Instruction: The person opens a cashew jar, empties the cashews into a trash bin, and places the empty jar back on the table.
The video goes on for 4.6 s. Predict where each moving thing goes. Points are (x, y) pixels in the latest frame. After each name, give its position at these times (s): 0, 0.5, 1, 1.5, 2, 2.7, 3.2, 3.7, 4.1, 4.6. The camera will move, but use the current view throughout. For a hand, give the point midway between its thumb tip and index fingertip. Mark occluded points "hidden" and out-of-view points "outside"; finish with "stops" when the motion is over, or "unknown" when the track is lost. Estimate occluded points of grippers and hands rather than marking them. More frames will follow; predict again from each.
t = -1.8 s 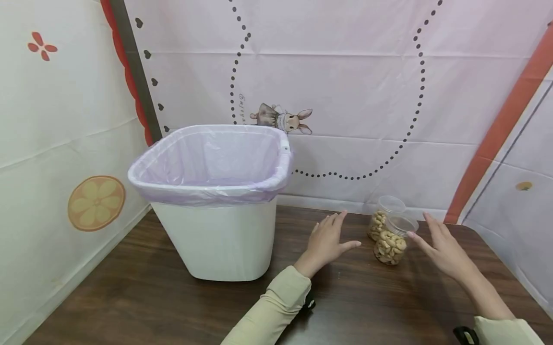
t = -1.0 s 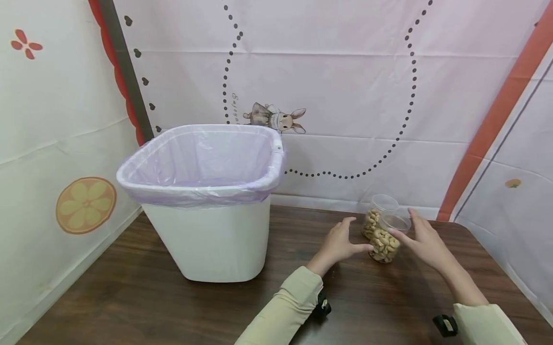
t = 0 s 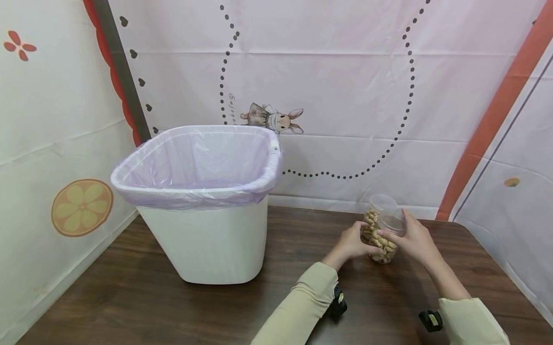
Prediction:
clear plastic cashew jar: (385, 240) (385, 239) (387, 237) (387, 232) (384, 227) (375, 225) (370, 225) (362, 226) (359, 225) (356, 225)
clear plastic jar lid: (392, 221) (392, 221) (396, 219) (400, 216) (402, 213) (395, 213) (389, 216) (382, 217) (378, 215) (373, 213)
left hand: (372, 238) (379, 240) (381, 240) (381, 237) (379, 231) (373, 231) (365, 230) (358, 229) (355, 230) (352, 230)
right hand: (389, 221) (388, 221) (392, 219) (395, 214) (396, 209) (390, 212) (387, 209) (380, 207) (377, 206) (374, 206)

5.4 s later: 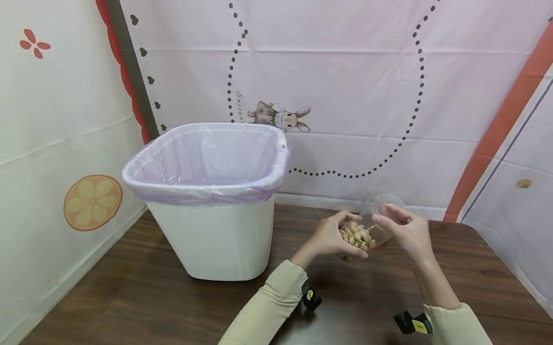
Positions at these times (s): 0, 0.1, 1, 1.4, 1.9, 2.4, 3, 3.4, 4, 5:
left hand: (362, 238) (362, 238) (356, 228) (363, 240) (363, 238) (358, 232) (354, 230) stops
right hand: (379, 210) (380, 211) (381, 206) (380, 210) (382, 207) (386, 201) (380, 207) stops

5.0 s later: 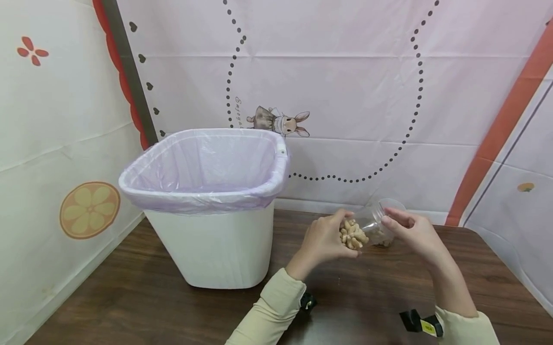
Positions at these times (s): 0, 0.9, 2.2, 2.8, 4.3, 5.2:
clear plastic jar lid: (385, 219) (385, 224) (381, 217) (388, 226) (388, 229) (387, 231)

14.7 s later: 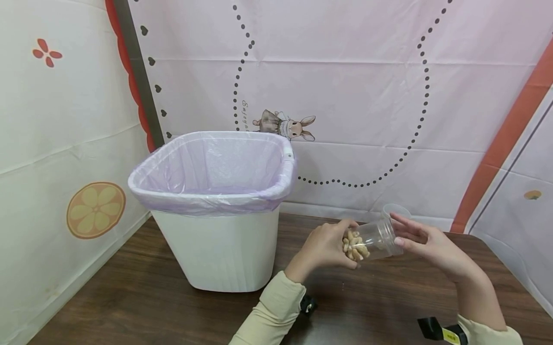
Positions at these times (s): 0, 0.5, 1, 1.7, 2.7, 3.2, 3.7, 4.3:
clear plastic jar lid: (392, 235) (392, 237) (391, 236) (395, 236) (393, 236) (395, 236) (401, 237) (404, 244)
right hand: (392, 226) (393, 231) (389, 230) (398, 223) (393, 229) (394, 228) (398, 230) (402, 243)

